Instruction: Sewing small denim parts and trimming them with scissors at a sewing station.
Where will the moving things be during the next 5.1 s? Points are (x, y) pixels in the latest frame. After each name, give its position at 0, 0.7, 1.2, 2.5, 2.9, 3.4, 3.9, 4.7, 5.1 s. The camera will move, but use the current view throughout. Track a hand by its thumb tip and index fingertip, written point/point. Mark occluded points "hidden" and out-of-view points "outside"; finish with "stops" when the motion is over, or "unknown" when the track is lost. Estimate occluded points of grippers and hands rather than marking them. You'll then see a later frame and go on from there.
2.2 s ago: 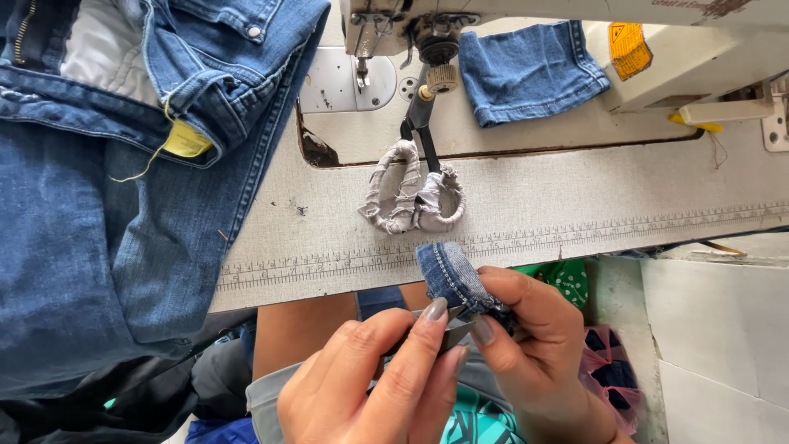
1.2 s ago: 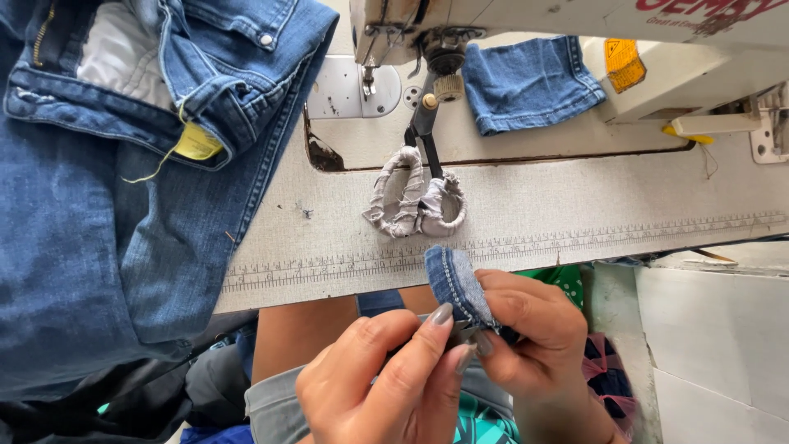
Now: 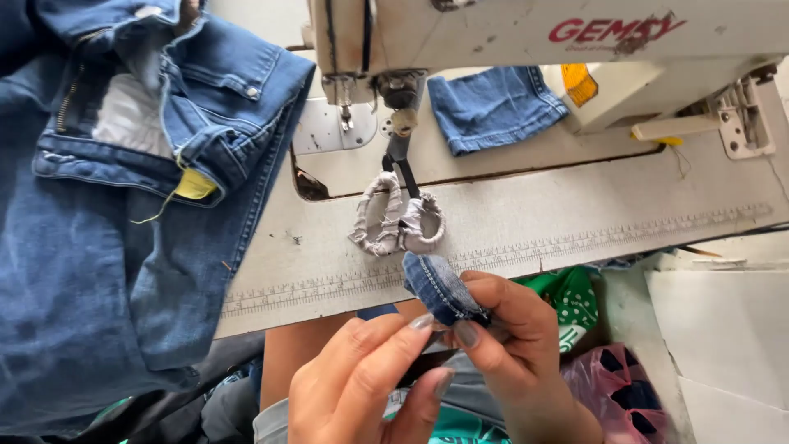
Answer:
narrow denim hem strip: (443, 290) (446, 293) (448, 298) (446, 299) (450, 297) (445, 303) (425, 289) (427, 303) (445, 291)
small black thread snips: (433, 342) (438, 338) (445, 336) (439, 344) (441, 343) (416, 358) (401, 304) (353, 320) (421, 341)
left hand: (440, 366)/(425, 317) (441, 346)/(426, 312) (443, 345)/(427, 313) (441, 352)/(425, 323) (442, 353)/(426, 323) (433, 348)/(415, 311) (405, 303)/(398, 286) (373, 292)/(367, 282) (422, 349)/(411, 308)
right hand: (459, 325)/(448, 322) (456, 330)/(449, 317) (459, 341)/(445, 321) (463, 335)/(449, 315) (464, 335)/(454, 317) (460, 335)/(446, 318) (434, 313)/(419, 304) (443, 320)/(424, 317) (459, 319)/(444, 305)

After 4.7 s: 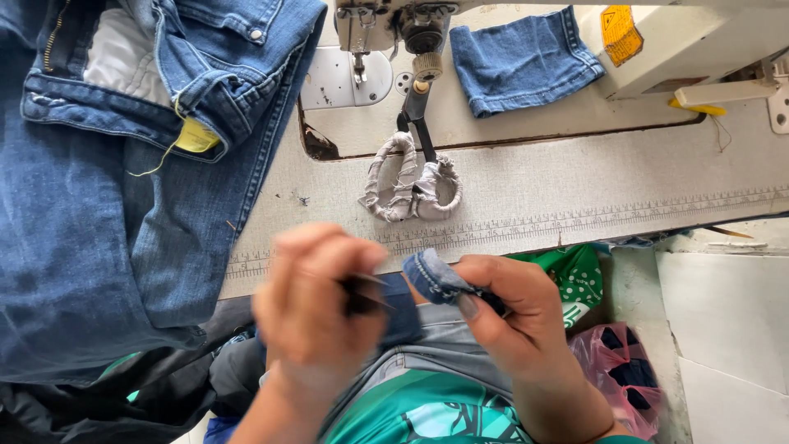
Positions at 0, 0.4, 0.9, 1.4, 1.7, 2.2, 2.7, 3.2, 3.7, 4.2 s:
narrow denim hem strip: (441, 277) (463, 266) (459, 265) (458, 269) (458, 269) (464, 272) (453, 279) (451, 281) (444, 271) (441, 272)
small black thread snips: (364, 294) (437, 319) (444, 311) (451, 299) (451, 296) (400, 335) (349, 306) (367, 282) (407, 312) (405, 300)
left hand: (387, 264)/(380, 252) (439, 327)/(428, 283) (448, 318)/(434, 279) (448, 309)/(437, 285) (446, 308)/(435, 289) (465, 325)/(428, 260) (388, 279)/(372, 270) (383, 280)/(390, 255) (428, 288)/(423, 286) (418, 290)/(413, 281)
right hand: (458, 296)/(437, 292) (478, 296)/(461, 281) (468, 297)/(462, 287) (465, 303)/(454, 294) (465, 310)/(456, 300) (476, 300)/(458, 287) (471, 312)/(457, 304) (462, 310)/(449, 302) (457, 310)/(445, 297) (454, 312)/(440, 300)

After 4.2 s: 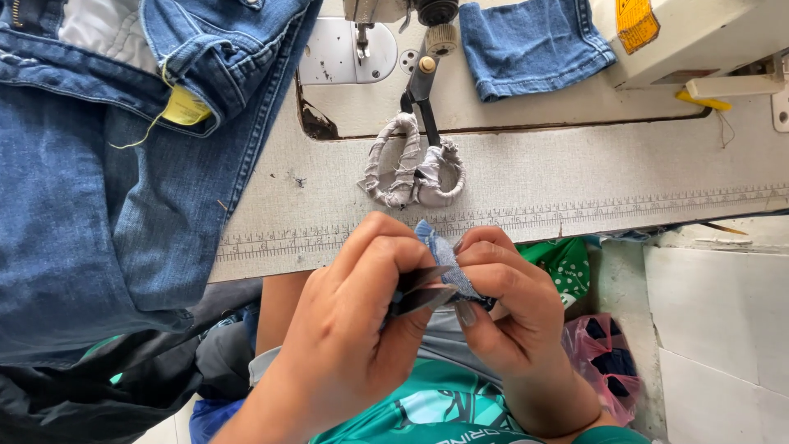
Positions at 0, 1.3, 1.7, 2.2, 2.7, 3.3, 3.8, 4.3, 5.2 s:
narrow denim hem strip: (449, 263) (456, 258) (443, 266) (420, 261) (421, 255) (434, 257) stops
small black thread snips: (414, 291) (425, 306) (370, 280) (329, 285) (413, 308) (419, 311) (417, 313) (415, 311) (425, 307)
left hand: (428, 281)/(422, 272) (445, 291)/(447, 274) (428, 279)/(428, 214) (399, 262)/(388, 232) (412, 317)/(398, 277) (420, 328)/(405, 295) (417, 329)/(401, 295) (420, 324)/(403, 292) (428, 325)/(406, 289)
right hand: (462, 304)/(446, 292) (476, 289)/(453, 281) (461, 289)/(447, 284) (446, 284)/(435, 277) (453, 283)/(447, 275) (457, 294)/(457, 280) (455, 293)/(453, 277) (449, 291)/(446, 279) (457, 287)/(455, 278)

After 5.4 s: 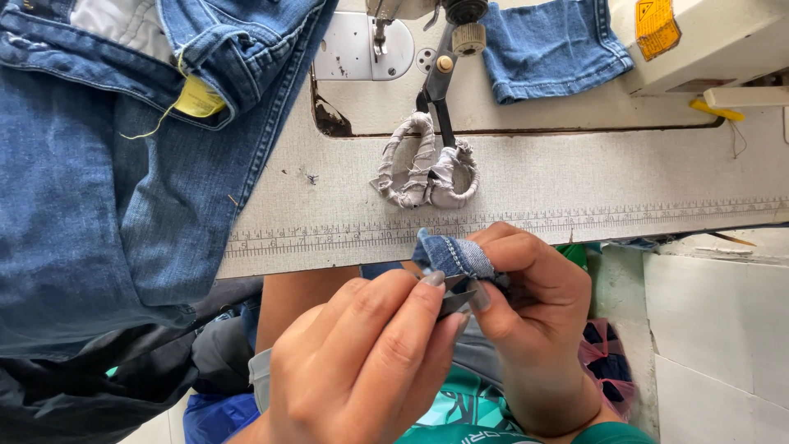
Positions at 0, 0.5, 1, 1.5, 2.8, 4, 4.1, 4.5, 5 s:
narrow denim hem strip: (455, 255) (458, 252) (459, 252) (444, 259) (468, 295) (453, 234) (450, 233) (464, 231) (424, 174)
small black thread snips: (451, 300) (437, 311) (453, 303) (404, 331) (460, 340) (397, 255) (392, 255) (267, 209) (339, 217)
left hand: (457, 320)/(433, 287) (446, 320)/(435, 281) (459, 319)/(440, 286) (425, 327)/(430, 292) (462, 348)/(445, 319) (416, 215)/(419, 215) (411, 217)/(406, 214) (306, 168)/(323, 203) (394, 207)/(399, 207)
right hand: (475, 283)/(465, 270) (480, 279)/(471, 271) (476, 283)/(465, 272) (478, 291)/(461, 286) (482, 336)/(466, 315) (477, 259)/(471, 258) (475, 256)/(469, 256) (490, 247)/(478, 240) (513, 154)/(517, 147)

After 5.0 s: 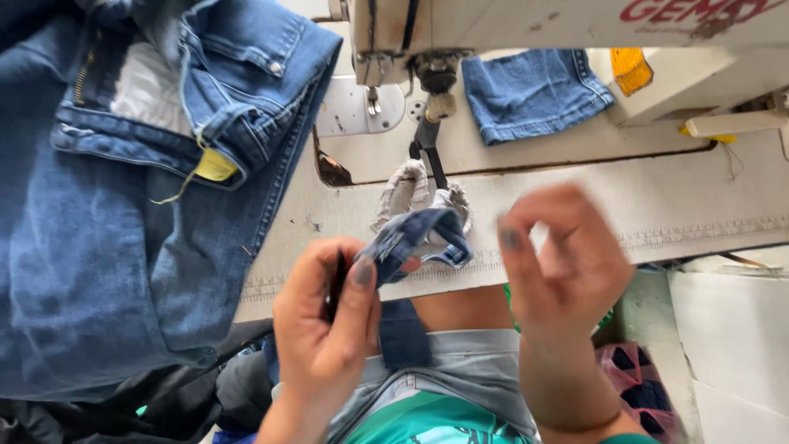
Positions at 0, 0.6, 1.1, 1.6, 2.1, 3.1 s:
narrow denim hem strip: (413, 241) (436, 257) (458, 258) stops
small black thread snips: (337, 286) (360, 264) (441, 299) (439, 295) (432, 294) (397, 302)
left hand: (386, 275)/(392, 271) (420, 267)/(428, 260) (443, 309)/(426, 277) (441, 302)/(424, 282) (443, 303)/(432, 284) (460, 316)/(437, 243)
right hand: (491, 223)/(495, 214) (446, 300)/(421, 304) (477, 285)/(464, 283) (469, 284)/(462, 290) (463, 292)/(458, 301) (471, 284)/(458, 282)

